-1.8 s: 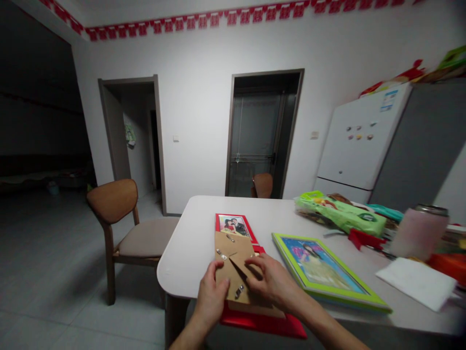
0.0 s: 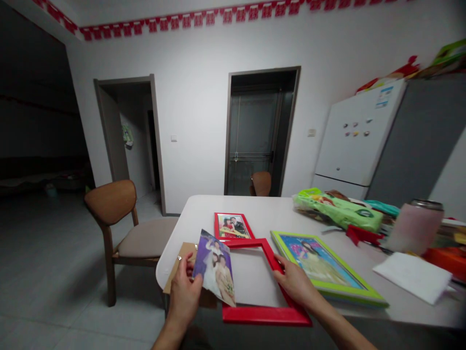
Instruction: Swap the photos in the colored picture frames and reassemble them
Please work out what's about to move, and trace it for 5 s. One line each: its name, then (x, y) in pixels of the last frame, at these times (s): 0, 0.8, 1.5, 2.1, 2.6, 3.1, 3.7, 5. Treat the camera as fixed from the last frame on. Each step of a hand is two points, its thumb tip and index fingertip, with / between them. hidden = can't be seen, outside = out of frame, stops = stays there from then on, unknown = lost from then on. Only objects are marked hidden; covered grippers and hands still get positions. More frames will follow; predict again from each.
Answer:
large brown backing board: (183, 269) (183, 269) (183, 269) (183, 269) (183, 269) (191, 270) (242, 275) (248, 279)
purple wedding photo with cream back: (215, 267) (215, 275) (227, 255) (254, 275) (254, 280) (254, 281) hidden hidden
left hand: (200, 273)/(196, 255) (194, 289)/(196, 272) (220, 261)/(222, 251) (243, 318)/(238, 281) (246, 320)/(241, 287) (174, 299)/(176, 274) (239, 307)/(237, 281) (253, 331)/(244, 298)
right hand: (277, 270)/(271, 254) (264, 273)/(259, 260) unknown

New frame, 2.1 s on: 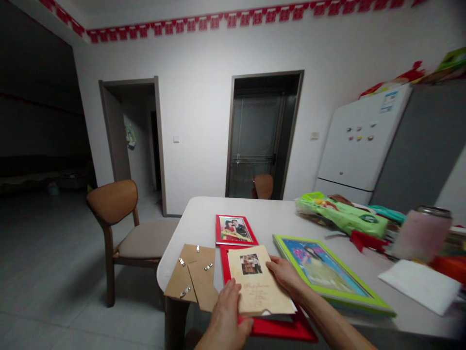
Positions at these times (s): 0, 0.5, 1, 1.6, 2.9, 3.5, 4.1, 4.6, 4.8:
large red picture frame: (258, 290) (257, 289) (256, 288) (256, 288) (251, 285) (251, 284) (250, 285) (253, 291) (252, 290)
large brown backing board: (193, 274) (193, 274) (194, 273) (247, 280) (253, 283) (252, 282) (247, 280) (248, 286) (248, 285)
left hand: (246, 323)/(240, 285) (249, 325)/(243, 291) (176, 302)/(178, 276) (241, 312)/(239, 285) (255, 337)/(246, 303) (255, 335)/(245, 301) (251, 339)/(247, 296) (252, 348)/(242, 298) (250, 347)/(239, 294)
right hand: (267, 265)/(256, 260) (263, 267)/(267, 269) (197, 297)/(199, 276) (273, 303)/(257, 278) (264, 293)/(256, 286) (263, 326)/(252, 318) (235, 280)/(230, 280) (242, 255)/(243, 259) (242, 253)/(243, 256)

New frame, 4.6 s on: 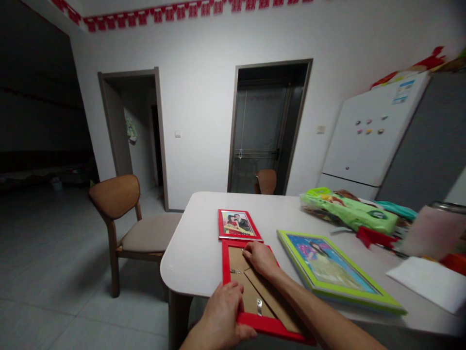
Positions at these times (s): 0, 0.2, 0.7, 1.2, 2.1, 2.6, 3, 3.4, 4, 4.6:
large red picture frame: (257, 286) (256, 285) (260, 277) (314, 246) (333, 263) stops
large brown backing board: (256, 284) (255, 283) (261, 275) hidden hidden hidden hidden hidden hidden hidden
purple wedding photo with cream back: hidden hidden hidden (317, 243) (333, 261) stops
small red picture frame: (239, 225) (239, 225) (239, 225) (239, 225) (241, 224) (248, 263) (242, 254) (242, 268) (250, 276) (249, 276)
small brown backing board: hidden hidden hidden hidden hidden hidden (249, 253) (244, 266) (251, 275) (249, 274)
photo of couple in red dress and dark suit: (239, 224) (239, 224) (239, 224) (239, 224) (241, 223) (249, 259) hidden hidden hidden hidden
left hand: (257, 343)/(247, 293) (255, 343)/(243, 289) (268, 329)/(268, 291) (311, 260)/(289, 234) (249, 249)/(243, 232) (268, 304)/(270, 293) (235, 248)/(227, 231) (226, 293)/(217, 269) (232, 301)/(223, 272) (222, 292)/(221, 266)
right hand: (246, 250)/(247, 254) (246, 248)/(247, 251) (290, 252)/(282, 248) (334, 249)/(323, 241) (280, 270)/(268, 258) (281, 280)/(271, 263) (253, 266)/(248, 248) (255, 287)/(245, 271) (267, 274)/(258, 264) (260, 260)/(257, 260)

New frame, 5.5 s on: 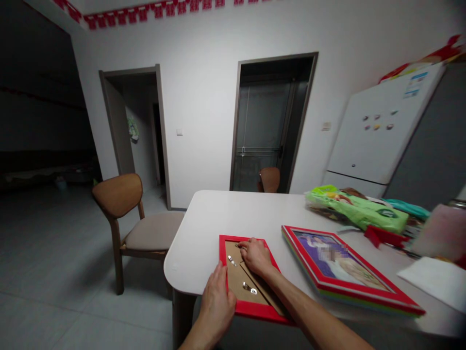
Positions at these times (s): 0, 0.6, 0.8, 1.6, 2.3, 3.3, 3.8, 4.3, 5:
small red picture frame: (250, 275) (253, 277) (257, 285) (255, 277) (257, 271) (261, 275) (263, 279) stops
small brown backing board: (248, 274) (253, 275) (252, 265) (195, 267) (190, 268) stops
photo of couple in red dress and dark suit: hidden hidden hidden (252, 273) (252, 260) (226, 266) (226, 257) (244, 255) (258, 266)
left hand: (226, 293)/(225, 265) (228, 290)/(225, 265) (231, 275)/(226, 254) (177, 269)/(173, 250) (278, 287)/(276, 260) (198, 279)/(198, 262) (232, 293)/(232, 261) (229, 256)/(226, 244) (243, 298)/(241, 273)
right hand: (243, 247)/(239, 245) (262, 280)/(255, 268) (258, 270)/(252, 261) (273, 272)/(271, 261) (272, 255)/(275, 236) (280, 269)/(274, 257) (238, 251)/(243, 235) (261, 261)/(259, 242) (276, 255)/(269, 246)

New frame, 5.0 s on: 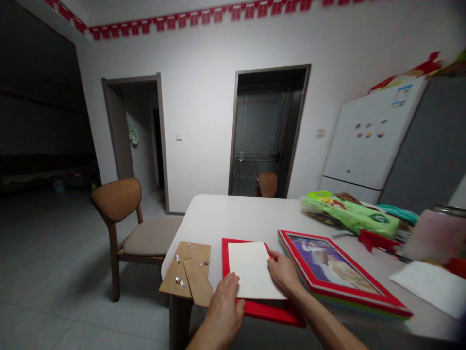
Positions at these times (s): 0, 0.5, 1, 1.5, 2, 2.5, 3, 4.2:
small brown backing board: (188, 271) (188, 271) (190, 267) (251, 273) (253, 272) (254, 273) (253, 274) (250, 270)
left hand: (239, 302)/(238, 276) (221, 309)/(225, 275) (174, 294)/(179, 272) (247, 305)/(247, 284) (245, 295)/(249, 287) (256, 316)/(247, 289) (256, 315)/(244, 284) (252, 314)/(242, 288)
right hand: (272, 259)/(265, 250) (257, 266)/(253, 256) (201, 291)/(197, 268) (278, 297)/(265, 277) (273, 296)/(264, 280) (267, 272)/(264, 267) (266, 268)/(262, 265) (254, 295)/(242, 294)

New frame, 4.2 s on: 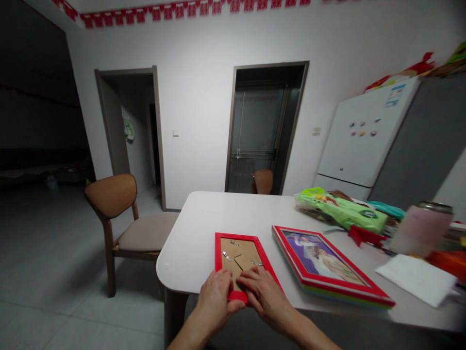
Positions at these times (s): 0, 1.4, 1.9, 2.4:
small red picture frame: (243, 267) (244, 282) (246, 277) (293, 243)
small brown backing board: (242, 263) (242, 280) (247, 275) hidden
left hand: (244, 306)/(235, 282) (240, 330)/(229, 285) (247, 320)/(249, 288) (291, 253)/(266, 233)
right hand: (246, 288)/(235, 287) (234, 246)/(235, 249) (263, 248)/(258, 249) unknown

